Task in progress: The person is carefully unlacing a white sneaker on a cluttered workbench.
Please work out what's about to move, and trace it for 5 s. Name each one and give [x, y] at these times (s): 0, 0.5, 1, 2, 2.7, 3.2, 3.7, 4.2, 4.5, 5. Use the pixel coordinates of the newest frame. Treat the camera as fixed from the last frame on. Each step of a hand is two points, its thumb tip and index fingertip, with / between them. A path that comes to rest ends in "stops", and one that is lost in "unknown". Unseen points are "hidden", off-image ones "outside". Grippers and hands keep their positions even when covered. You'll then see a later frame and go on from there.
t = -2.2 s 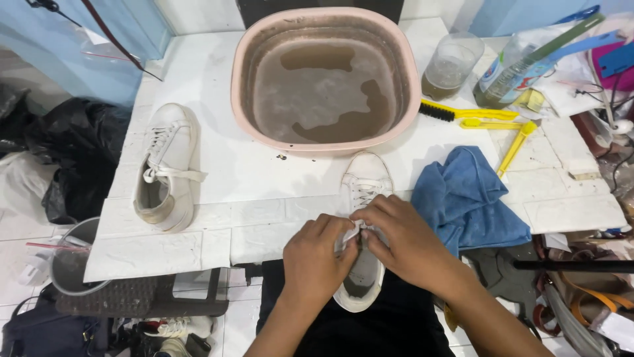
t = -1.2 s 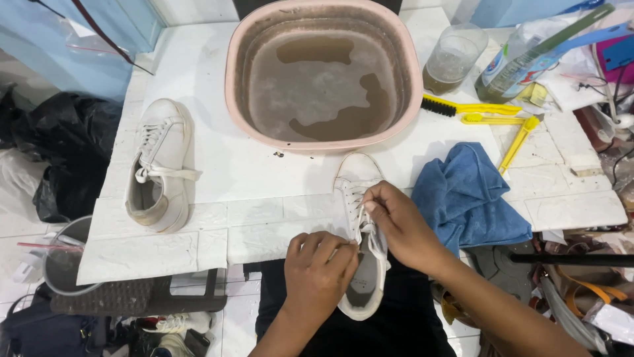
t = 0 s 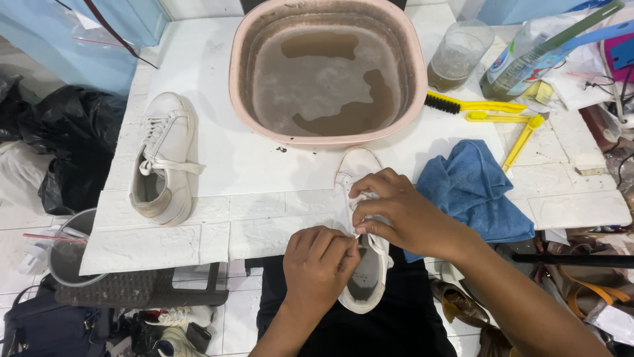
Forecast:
white shoelace: [359, 224] [385, 190] [364, 213] [393, 221] [376, 217] [382, 219] [376, 218] [376, 220] [385, 214] [385, 222]
left hand: [351, 234]/[348, 245] [348, 237]/[346, 242] [359, 229]/[355, 226] [360, 224]/[360, 221] [360, 235]/[367, 230] [375, 242]/[374, 232] [356, 240]/[371, 225] [353, 241]/[370, 225] stops
right hand: [358, 226]/[359, 229] [418, 160]/[417, 150] [367, 239]/[367, 232] [456, 203]/[453, 197] [382, 220]/[382, 226] [390, 209]/[387, 203] [385, 226]/[376, 212] [382, 234]/[383, 212] [404, 214]/[404, 209] [403, 212]/[402, 205]

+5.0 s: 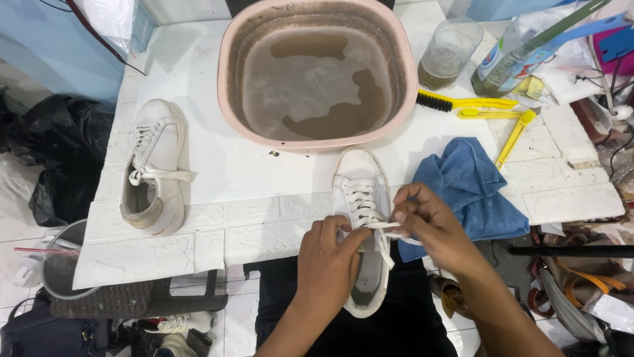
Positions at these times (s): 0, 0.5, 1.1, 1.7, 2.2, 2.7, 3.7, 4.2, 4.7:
white shoelace: [379, 224] [376, 216] [377, 217] [388, 198] [366, 220] [370, 217] [359, 221] [367, 228] [363, 233]
left hand: [345, 248]/[367, 232] [348, 243]/[366, 226] [347, 244]/[367, 226] [346, 243]/[364, 228] [369, 255]/[377, 250] [340, 286]/[359, 275] [338, 222]/[345, 228] [349, 237]/[354, 246] [342, 231]/[349, 241]
right hand: [396, 214]/[396, 207] [379, 234]/[382, 207] [388, 226]/[404, 195] [438, 198]/[452, 181] [413, 343]/[396, 340] [380, 220]/[382, 222] [361, 215]/[361, 218] [372, 216]/[370, 218] [364, 225]/[355, 225]

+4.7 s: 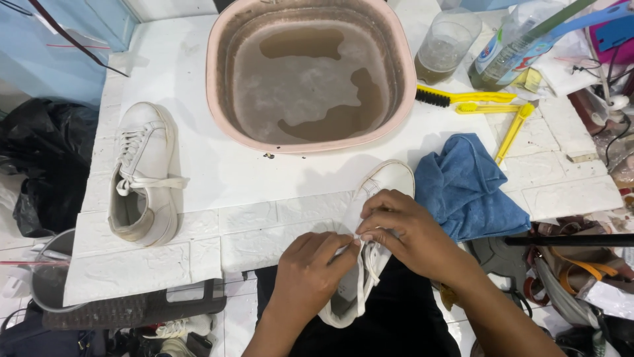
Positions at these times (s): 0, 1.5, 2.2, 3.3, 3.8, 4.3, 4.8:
white sneaker: [365, 242] [362, 245] [366, 241] [343, 218] [333, 219] [334, 225] [333, 226]
white shoelace: [367, 240] [383, 224] [367, 232] [354, 205] [348, 211] [352, 210] [354, 215]
left hand: [344, 239]/[353, 250] [343, 242]/[340, 253] [357, 249]/[349, 242] [323, 220]/[320, 212] [304, 220]/[307, 218] [337, 252]/[321, 243] [332, 235]/[321, 237]
right hand: [367, 232]/[357, 232] [495, 166]/[489, 170] [369, 244]/[372, 233] [342, 220]/[351, 215] [355, 225]/[362, 233] [355, 219]/[358, 222] [352, 230]/[362, 223]

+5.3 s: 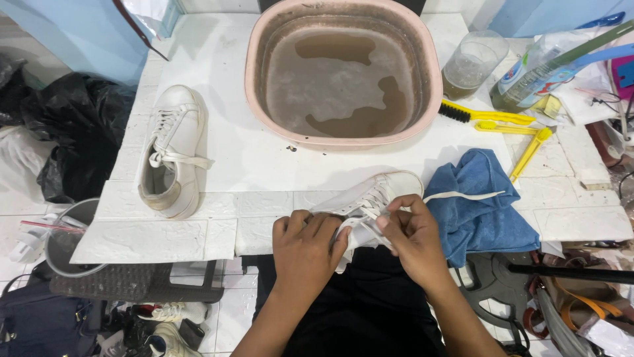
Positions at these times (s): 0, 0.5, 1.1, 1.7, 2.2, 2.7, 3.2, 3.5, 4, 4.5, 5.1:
white shoelace: [371, 211] [368, 217] [384, 231] [375, 219] [367, 216] [365, 221] [368, 223] [374, 221] [378, 216] [381, 215] [389, 208]
left hand: [347, 223]/[337, 224] [349, 228]/[341, 229] [347, 225]/[338, 228] [350, 224]/[344, 226] [363, 231]/[350, 242] [361, 237]/[350, 248] [362, 242]/[352, 252] [362, 238]/[351, 249] [357, 235]/[345, 245] [363, 237]/[355, 242] [363, 227]/[352, 235]
right hand: [380, 220]/[389, 216] [369, 229]/[370, 229] [434, 281]/[441, 289] [385, 272]/[391, 279] [374, 220]/[372, 215] [366, 218]/[376, 226] [364, 214]/[379, 227] [374, 215]/[378, 214] [394, 215]/[391, 223] [370, 207]/[374, 202] [424, 195]/[422, 222]

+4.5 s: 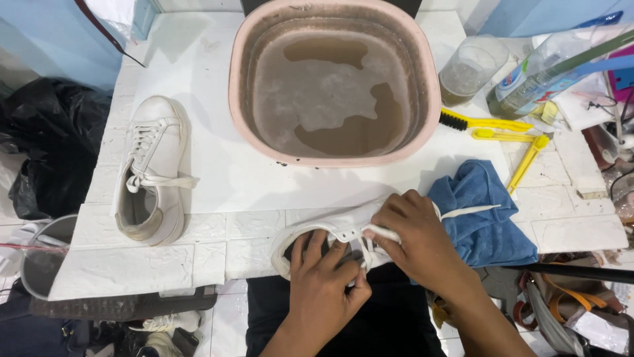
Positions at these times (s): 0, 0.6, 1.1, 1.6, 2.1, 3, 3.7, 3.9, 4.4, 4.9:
white shoelace: [376, 233] [385, 227] [373, 217] [403, 234] [379, 234] [405, 265] [372, 237] [373, 233] [376, 241] [369, 243]
left hand: [359, 267]/[352, 272] [359, 255]/[347, 262] [360, 254]/[347, 264] [353, 255]/[344, 255] [355, 255]/[345, 255] [356, 251]/[354, 243] [371, 251]/[345, 250] [359, 254]/[345, 244] [384, 250]/[349, 236] [363, 254]/[347, 240]
right hand: [366, 233]/[371, 227] [423, 222]/[421, 249] [393, 203]/[391, 208] [514, 232]/[503, 245] [383, 245]/[388, 238] [451, 323]/[453, 253] [449, 352]/[402, 312] [385, 236]/[375, 234] [381, 244]/[368, 233] [369, 246]/[373, 236]

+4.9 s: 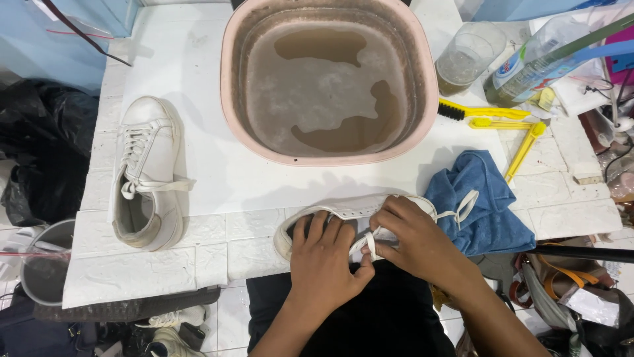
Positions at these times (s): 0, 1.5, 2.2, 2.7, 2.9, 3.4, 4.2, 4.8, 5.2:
white shoelace: [371, 239] [369, 239] [379, 240] [371, 239] [370, 239] [380, 236] [383, 233] [390, 241] [376, 231]
left hand: [366, 252]/[349, 238] [362, 240]/[350, 250] [362, 238]/[350, 250] [360, 240]/[349, 243] [357, 242]/[349, 243] [358, 238]/[348, 245] [364, 245]/[350, 237] [370, 244]/[356, 236] [365, 231]/[366, 233]
right hand: [371, 242]/[375, 232] [368, 244]/[373, 246] [379, 251]/[384, 258] [374, 247]/[376, 247] [373, 245]/[379, 243] [386, 265]/[399, 266] [401, 253]/[406, 252] [417, 284]/[435, 286] [374, 252]/[386, 245]

